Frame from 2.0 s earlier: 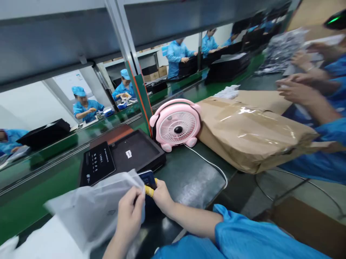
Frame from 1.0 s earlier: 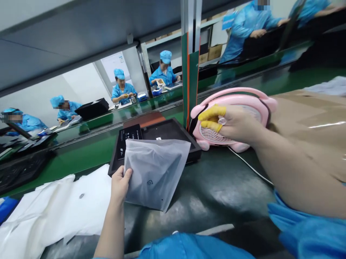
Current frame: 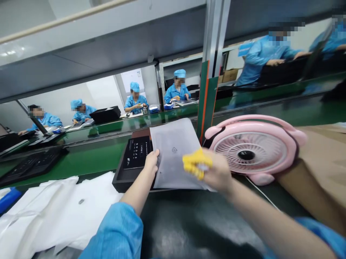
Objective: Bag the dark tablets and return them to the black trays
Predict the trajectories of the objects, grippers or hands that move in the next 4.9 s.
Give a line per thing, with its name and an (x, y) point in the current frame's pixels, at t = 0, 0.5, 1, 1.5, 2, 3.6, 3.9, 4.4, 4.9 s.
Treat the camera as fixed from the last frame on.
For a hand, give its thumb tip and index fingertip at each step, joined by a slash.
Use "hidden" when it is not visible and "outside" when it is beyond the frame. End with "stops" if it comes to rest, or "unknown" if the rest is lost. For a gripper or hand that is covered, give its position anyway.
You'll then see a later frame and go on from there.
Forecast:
dark tablet: (136, 153) (136, 153) (136, 153) (136, 153) (139, 151) (165, 203) (156, 216) (156, 202) (146, 207)
translucent plastic bag: (86, 206) (86, 206) (86, 206) (86, 206) (86, 206) hidden (114, 215) (126, 191) (148, 208)
left hand: (160, 150)/(161, 153) (141, 154)/(141, 149) (112, 191)/(111, 191) (112, 192)/(112, 193) (107, 191)/(107, 192) unknown
right hand: (188, 160)/(186, 159) (189, 194)/(183, 191) (159, 152)/(157, 146) (155, 142)/(156, 136) (134, 133)/(139, 133) (185, 205)/(184, 205) (173, 219)/(173, 222) (167, 198)/(168, 197) (159, 201)/(159, 195)

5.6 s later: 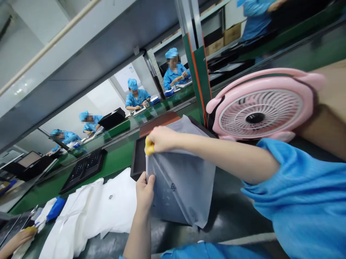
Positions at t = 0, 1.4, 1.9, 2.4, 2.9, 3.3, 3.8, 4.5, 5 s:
dark tablet: (187, 129) (187, 129) (187, 129) (192, 134) (179, 118) (175, 111) (173, 113) stops
translucent plastic bag: (187, 128) (187, 128) (187, 128) (184, 137) (176, 120) (175, 112) stops
dark tablet: (178, 187) (150, 152) (156, 148) (155, 146) (153, 129) (153, 122) stops
translucent plastic bag: (180, 186) (150, 152) (156, 147) (155, 145) (153, 128) (153, 121) stops
black tray: (159, 151) (159, 151) (172, 152) (171, 148) (165, 130) (164, 122) stops
left hand: (152, 175)/(152, 179) (137, 149)/(137, 148) (167, 172)/(164, 164) (173, 163)/(173, 155) (168, 138)/(166, 133) (169, 128)/(166, 123) (152, 174)/(147, 163) (133, 200)/(136, 200) (138, 192)/(129, 184)
right hand: (144, 129)/(147, 128) (181, 180)/(177, 181) (179, 178)/(174, 177) (184, 179)/(177, 177) (184, 176)/(177, 175) (183, 177)/(176, 175) (182, 174)/(178, 177) (181, 175)/(179, 178) (179, 176)/(179, 179)

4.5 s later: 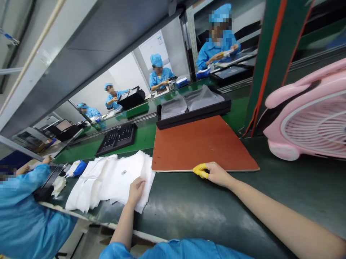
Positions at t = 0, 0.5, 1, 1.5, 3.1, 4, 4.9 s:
black tray: (117, 139) (117, 139) (122, 135) (125, 137) (185, 167) (193, 158) (198, 155)
dark tablet: (125, 134) (125, 134) (129, 129) (132, 130) (201, 147) (204, 141) (207, 141)
translucent plastic bag: (127, 178) (127, 178) (127, 178) (127, 178) (127, 178) (125, 179) (164, 207)
dark tablet: (110, 140) (110, 140) (115, 137) (118, 137) (160, 150) (164, 148) (166, 145)
left hand: (142, 182)/(146, 182) (148, 176)/(140, 166) (140, 141)/(135, 137) (133, 143)/(132, 143) unknown
right hand: (200, 174)/(196, 176) (197, 173)/(195, 176) (196, 174)/(197, 179) (194, 171)/(196, 177) (196, 193)/(190, 185) (210, 189)/(205, 181) (212, 191)/(203, 188)

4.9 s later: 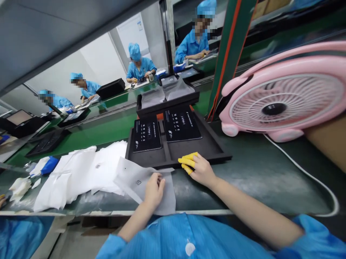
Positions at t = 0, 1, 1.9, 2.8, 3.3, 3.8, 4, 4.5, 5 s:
dark tablet: (181, 124) (181, 126) (190, 168) (161, 168) (168, 169) (161, 162) (163, 163) (177, 161) (182, 130)
translucent plastic bag: (145, 186) (146, 178) (141, 184) (147, 164) (171, 170) (163, 162) (164, 164) (178, 161) (183, 128)
left hand: (163, 180)/(163, 181) (164, 179)/(169, 179) (141, 167)/(142, 173) (185, 164)/(186, 172) (158, 158)/(153, 159) (145, 158)/(143, 156) (144, 158)/(143, 156) (160, 158)/(158, 155) (170, 123)/(170, 123)
right hand: (183, 164)/(177, 163) (168, 106)/(173, 107) (213, 168)/(214, 166) (176, 161)/(177, 164) (179, 161)/(181, 161) (199, 118)/(193, 103) (197, 145)/(195, 141) (167, 71)/(163, 77) (174, 191)/(177, 190)

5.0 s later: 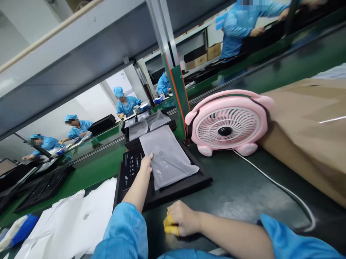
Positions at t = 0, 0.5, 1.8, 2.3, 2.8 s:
dark tablet: (167, 158) (174, 161) stops
translucent plastic bag: (167, 157) (174, 160) stops
left hand: (153, 154)/(153, 154) (144, 186)/(143, 178) (116, 200)/(114, 201) (119, 201)/(113, 196) (113, 198)/(114, 200)
right hand: (164, 235)/(169, 233) (166, 215)/(168, 216) unknown

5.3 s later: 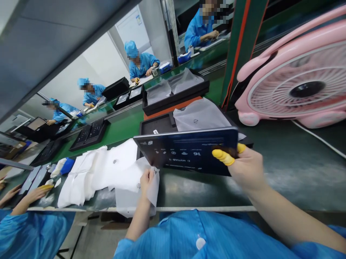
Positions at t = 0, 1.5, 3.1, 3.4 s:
dark tablet: (187, 152) (174, 174) (159, 161) (170, 167)
translucent plastic bag: (136, 189) (130, 185) (162, 161) (173, 167)
left hand: (154, 171)/(155, 179) (127, 164)/(129, 172) (140, 155)/(140, 154) (151, 157)/(150, 154)
right hand: (209, 153)/(212, 147) (193, 175)/(196, 174) (178, 137)/(191, 139) (149, 132)/(146, 123)

